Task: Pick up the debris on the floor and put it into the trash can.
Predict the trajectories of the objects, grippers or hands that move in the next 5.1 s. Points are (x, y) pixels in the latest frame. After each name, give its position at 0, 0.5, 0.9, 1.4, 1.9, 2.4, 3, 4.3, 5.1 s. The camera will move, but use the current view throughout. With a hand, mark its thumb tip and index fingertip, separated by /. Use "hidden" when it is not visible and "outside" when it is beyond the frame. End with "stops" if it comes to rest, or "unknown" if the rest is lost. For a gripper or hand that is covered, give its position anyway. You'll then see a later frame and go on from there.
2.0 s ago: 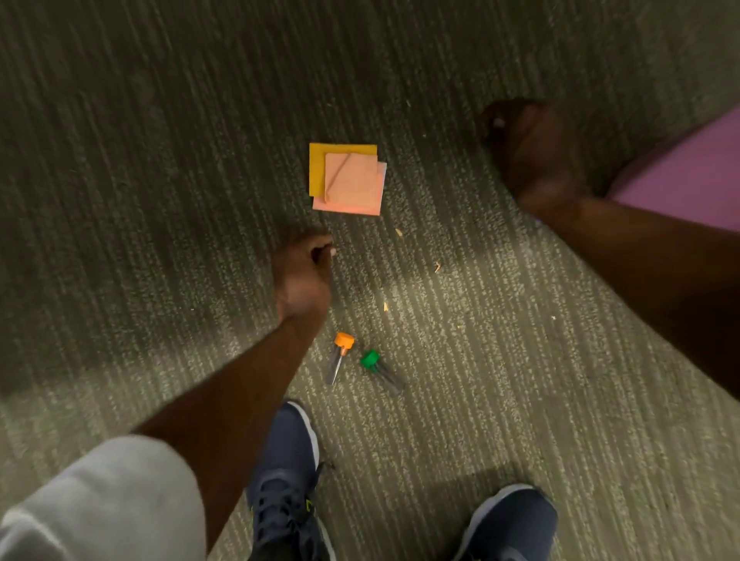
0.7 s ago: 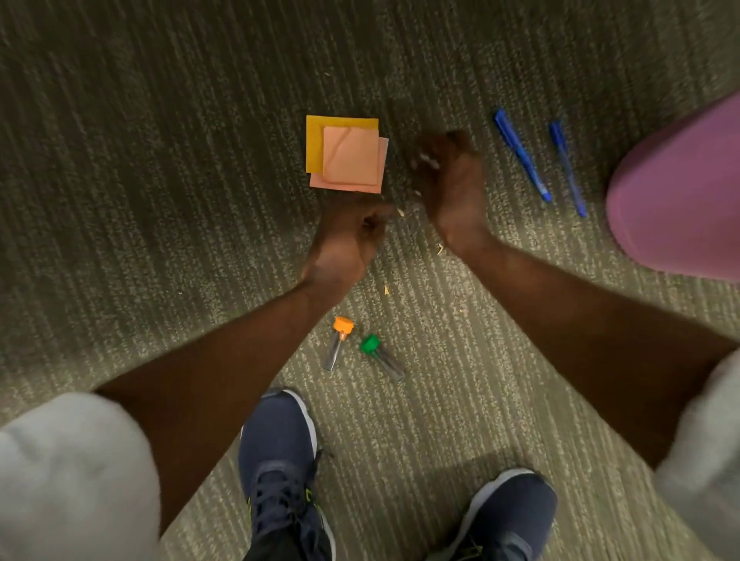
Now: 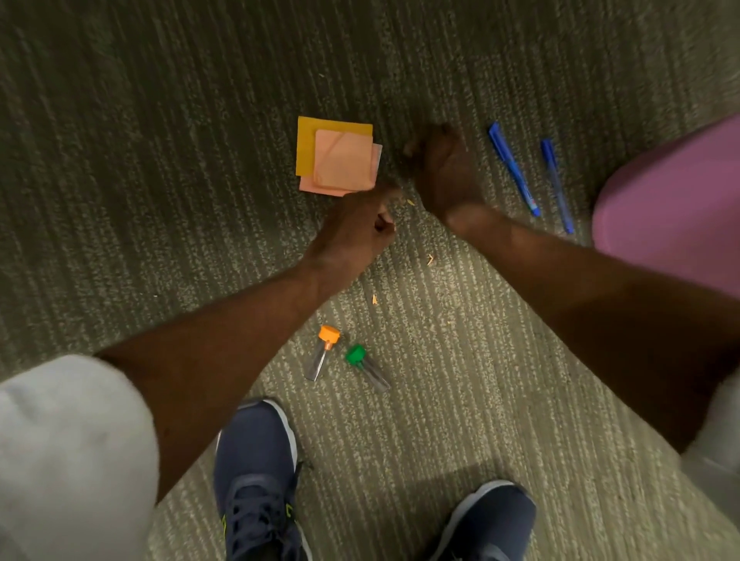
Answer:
white paper scrap: hidden hidden (464, 266) hidden hidden hidden hidden outside hidden
left hand: (392, 231)/(402, 194) (382, 280)/(388, 265) (371, 303)/(378, 291) (371, 320)/(386, 310) (358, 303)/(366, 287) (362, 305)/(368, 287) (375, 317)/(378, 296) outside (630, 183)/(611, 158)
right hand: (417, 148)/(422, 142) (421, 215)/(413, 215) (446, 260)/(444, 255) (433, 261)/(433, 268) (423, 208)/(416, 198) (432, 212)/(424, 213) (464, 258)/(457, 271) outside outside

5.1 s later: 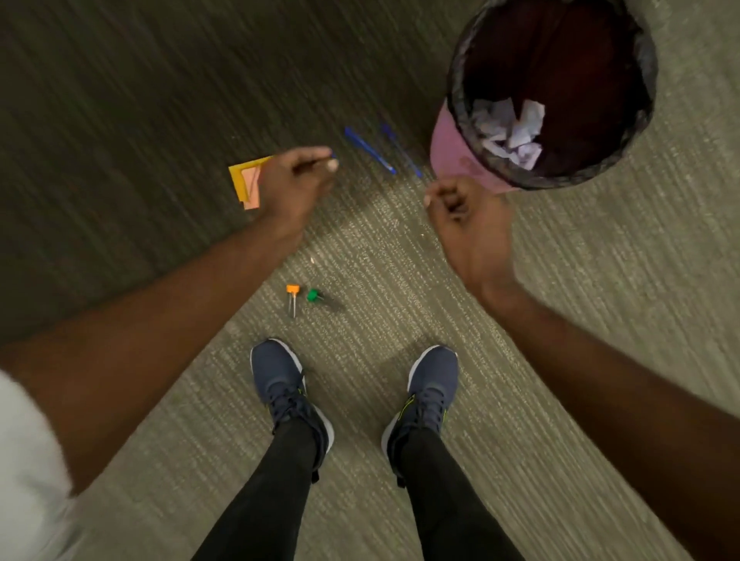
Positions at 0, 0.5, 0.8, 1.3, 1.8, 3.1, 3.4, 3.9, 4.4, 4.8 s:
left hand: (336, 169)/(332, 159) (266, 278)/(264, 274) (309, 266)/(301, 264) (317, 264)/(310, 264) (314, 263)/(312, 266) (557, 54)/(534, 72) (449, 126)/(447, 105) (311, 239)/(310, 232) (300, 246)/(293, 221) (307, 245)/(301, 221)
right hand: (435, 197)/(428, 195) (369, 265)/(362, 265) (367, 257)/(363, 260) (354, 244)/(354, 244) (343, 228)/(341, 232) (597, 68)/(596, 74) (549, 110)/(547, 99) (358, 228)/(351, 226) (343, 229)/(341, 230) (351, 227)/(349, 223)

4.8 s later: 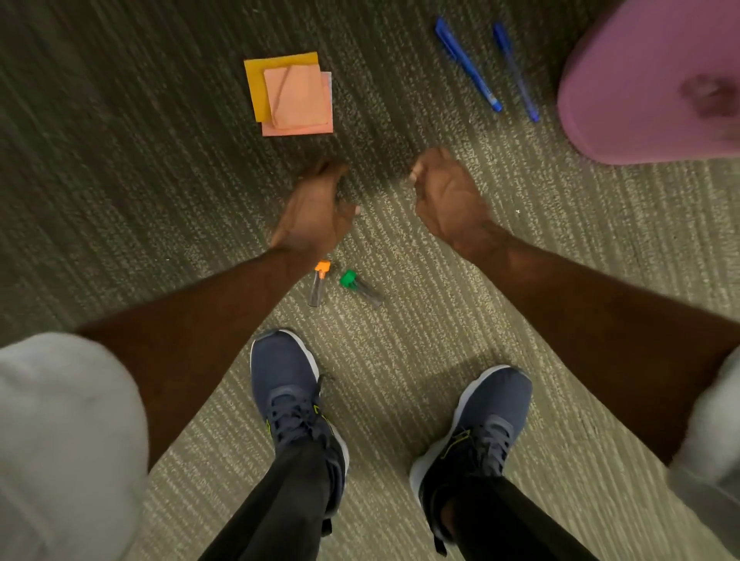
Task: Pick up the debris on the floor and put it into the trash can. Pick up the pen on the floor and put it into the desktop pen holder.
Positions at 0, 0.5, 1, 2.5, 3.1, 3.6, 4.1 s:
blue pen: (468, 65) (468, 65) (468, 65) (423, 126) (476, 104) hidden hidden
translucent blue pen: (517, 72) (517, 72) (517, 72) (511, 101) (619, 2) hidden hidden
left hand: (354, 204)/(350, 166) (626, 25)/outside (574, 51)/outside (430, 97)/(420, 90) (476, 82)/(426, 97) unknown
right hand: (423, 186)/(420, 179) outside outside (499, 135)/(492, 135) (575, 56)/(570, 80) unknown

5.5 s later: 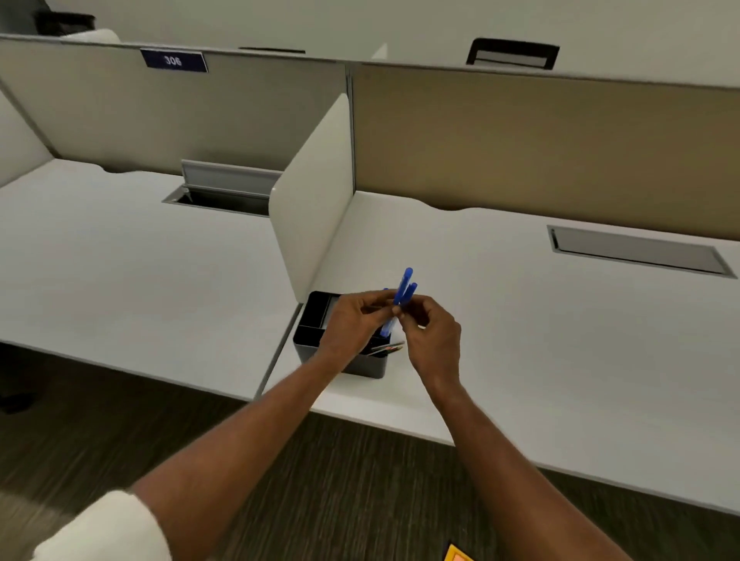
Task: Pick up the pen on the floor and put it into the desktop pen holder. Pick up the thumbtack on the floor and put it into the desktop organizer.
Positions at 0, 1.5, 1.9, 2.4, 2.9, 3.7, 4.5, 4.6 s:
blue pen: (398, 296) (389, 332) stops
left hand: (397, 308)/(398, 293) (457, 370)/(456, 338) (566, 530)/(555, 466) outside outside outside outside outside
right hand: (402, 310)/(401, 301) (473, 379)/(486, 356) (590, 528)/(600, 489) outside outside outside outside outside

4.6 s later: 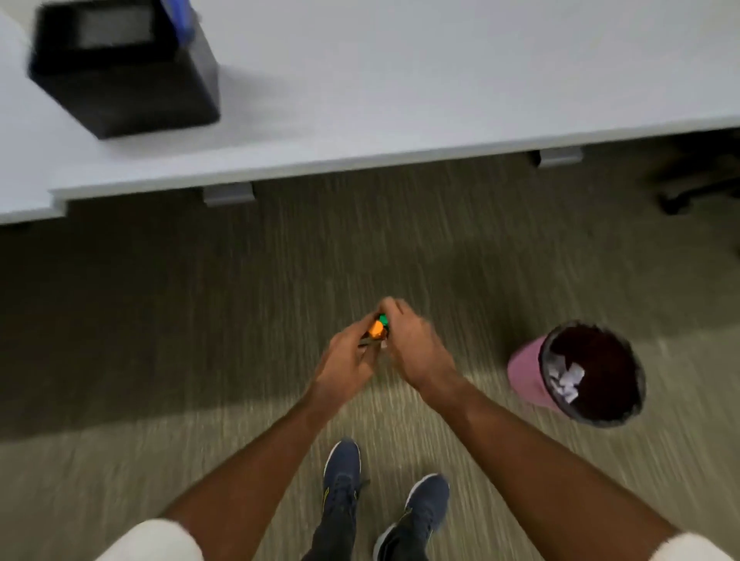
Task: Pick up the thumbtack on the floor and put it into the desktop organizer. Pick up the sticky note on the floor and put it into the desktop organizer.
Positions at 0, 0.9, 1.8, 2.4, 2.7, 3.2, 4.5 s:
orange-capped thumbtack: (375, 331) (79, 26) outside outside outside outside outside
green-capped thumbtack: (383, 319) outside outside outside outside outside outside
left hand: (378, 345)/(383, 314) (145, 79)/(128, 27) outside (28, 5)/outside outside (29, 8)/outside (204, 84)/(180, 39)
right hand: (389, 341)/(380, 318) (135, 56)/(102, 19) outside outside outside outside (243, 92)/(244, 49)

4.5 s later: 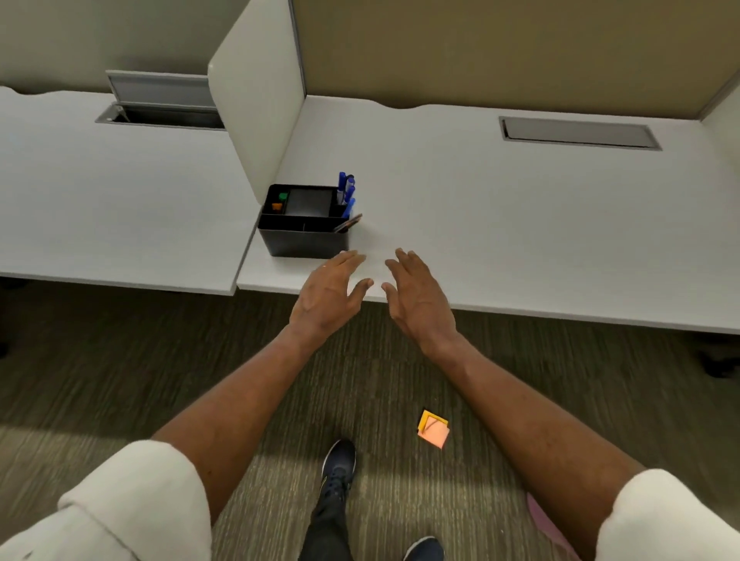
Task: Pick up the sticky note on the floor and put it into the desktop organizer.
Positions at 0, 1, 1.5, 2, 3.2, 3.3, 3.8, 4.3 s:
stack of peach and yellow sticky notes: (434, 429) (434, 429) (434, 429) (437, 432) (442, 442) (446, 440) (461, 409) (493, 399)
left hand: (370, 280)/(362, 252) (453, 418)/(456, 394) (442, 442)/(447, 426) (430, 450)/(438, 417) (437, 439)/(435, 424) (435, 428)/(435, 421) (460, 408)/(454, 401) (498, 400)/(490, 388)
right hand: (387, 284)/(392, 259) (486, 440)/(492, 424) (461, 454)/(466, 441) (434, 449)/(447, 428) (447, 445)/(452, 439) (452, 444)/(457, 436) (478, 412)/(483, 406) (513, 405)/(512, 396)

